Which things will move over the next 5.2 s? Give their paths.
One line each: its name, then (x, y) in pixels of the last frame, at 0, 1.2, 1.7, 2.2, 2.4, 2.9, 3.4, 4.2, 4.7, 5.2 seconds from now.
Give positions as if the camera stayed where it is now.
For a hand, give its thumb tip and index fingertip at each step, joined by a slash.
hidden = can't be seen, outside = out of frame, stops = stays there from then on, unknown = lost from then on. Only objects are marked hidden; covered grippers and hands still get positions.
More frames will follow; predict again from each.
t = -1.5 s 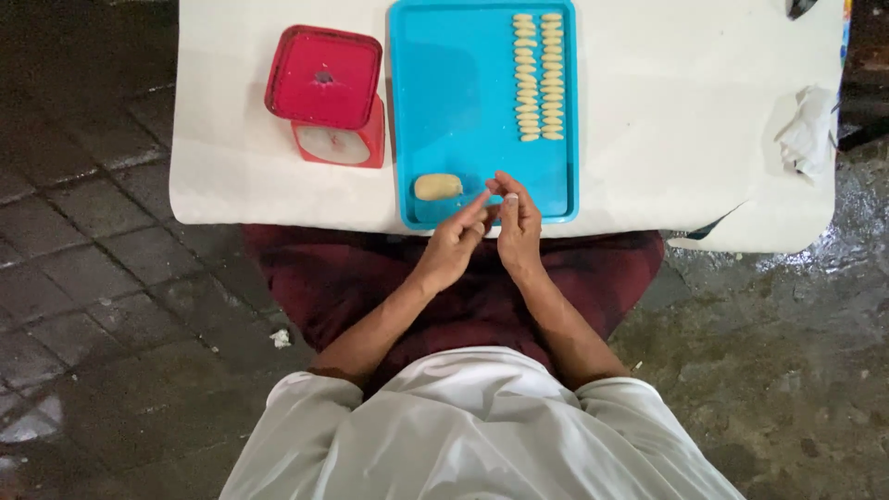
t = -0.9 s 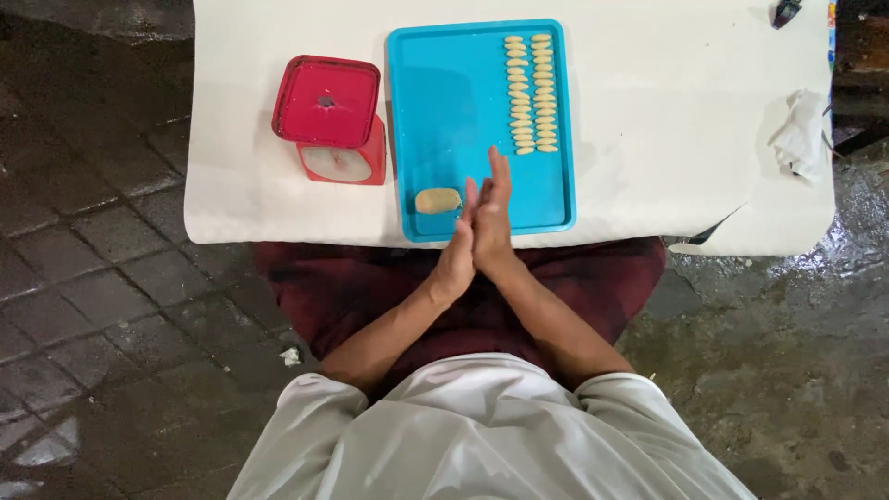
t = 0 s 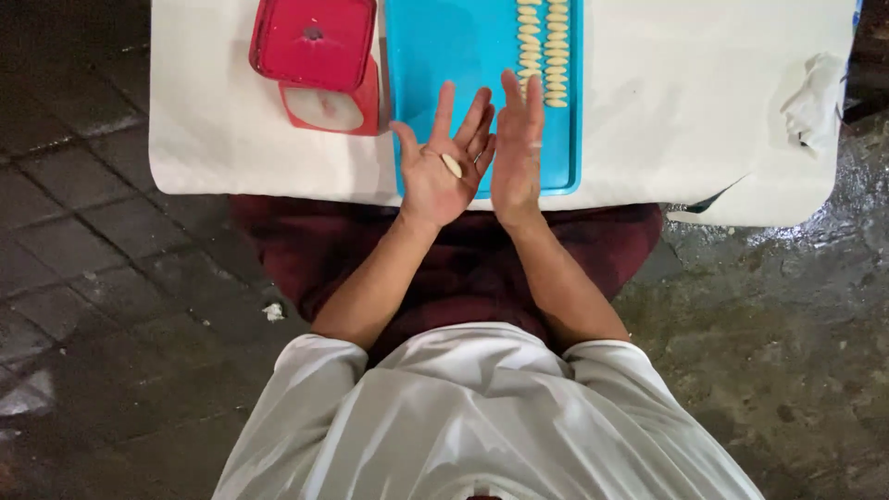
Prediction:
small tapered dough piece: (451, 165) (496, 150) (555, 90) (557, 86) (554, 102) stops
large dough lump: (436, 148) (436, 148) (436, 148) (436, 148) (436, 148) (442, 137) (439, 129) (439, 137) (436, 141) (432, 153)
left hand: (390, 121)/(451, 82) (465, 155)/(473, 140) (429, 160)/(437, 151) (421, 158)/(430, 150) (419, 158)/(426, 149) (439, 141)/(443, 121) (435, 128)/(445, 113) (437, 136)/(446, 118) (437, 138)/(445, 120) (458, 146)/(459, 133)
right hand: (519, 131)/(531, 80) (491, 157)/(491, 152) (553, 97)/(554, 93) (556, 96)/(554, 91) (569, 103)/(567, 93) (457, 157)/(455, 125) (455, 140)/(454, 129) (453, 141)/(450, 130) (462, 147)/(458, 144) (465, 144)/(462, 148)

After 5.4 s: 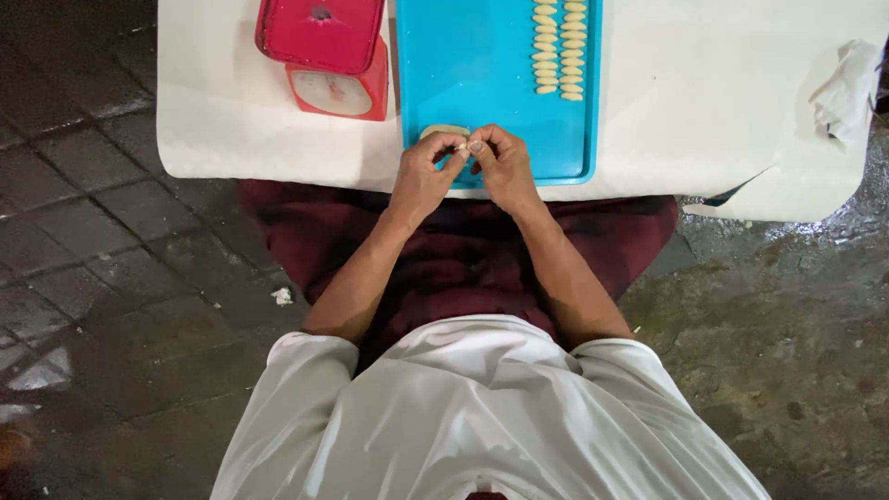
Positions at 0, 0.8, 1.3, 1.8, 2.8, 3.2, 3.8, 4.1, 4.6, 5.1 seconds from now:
small dough bit: (468, 144) (318, 28) (319, 34) (398, 99) (462, 183) (475, 205) (470, 208) (471, 203) (468, 213) (476, 214)
left hand: (468, 153)/(466, 143) (289, 31)/outside (337, 40)/(316, 25) (393, 102)/(389, 94) (455, 183)/(456, 180) (476, 211)/(482, 190) (464, 204)/(485, 193) (464, 209)/(473, 199) (470, 219)/(467, 207) (471, 212)/(480, 209)
right hand: (471, 139)/(467, 147) (485, 146)/(481, 141) (467, 165)/(468, 164) (478, 154)/(477, 138) (466, 184)/(459, 175) (476, 204)/(487, 174) (470, 204)/(467, 201) (472, 201)/(471, 204) (472, 208)/(462, 203) (478, 201)/(489, 202)

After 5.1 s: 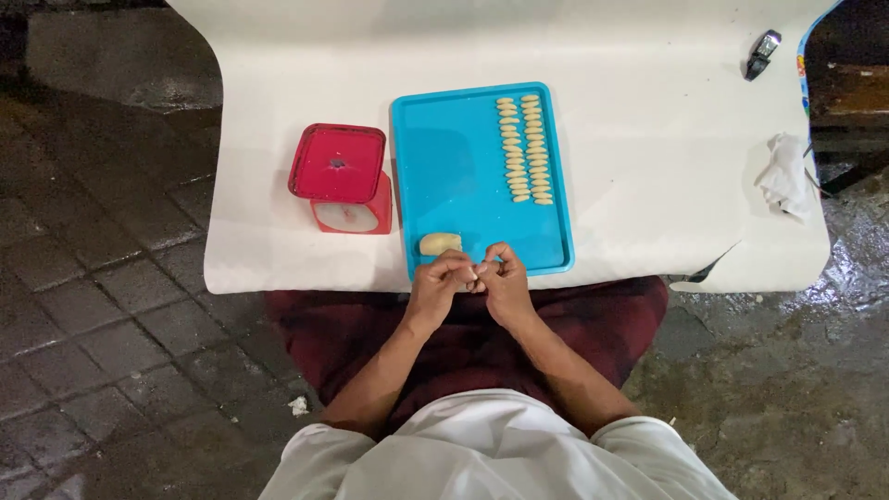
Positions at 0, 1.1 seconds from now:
right hand: (476, 261)/(487, 262) (466, 276)/(459, 257)

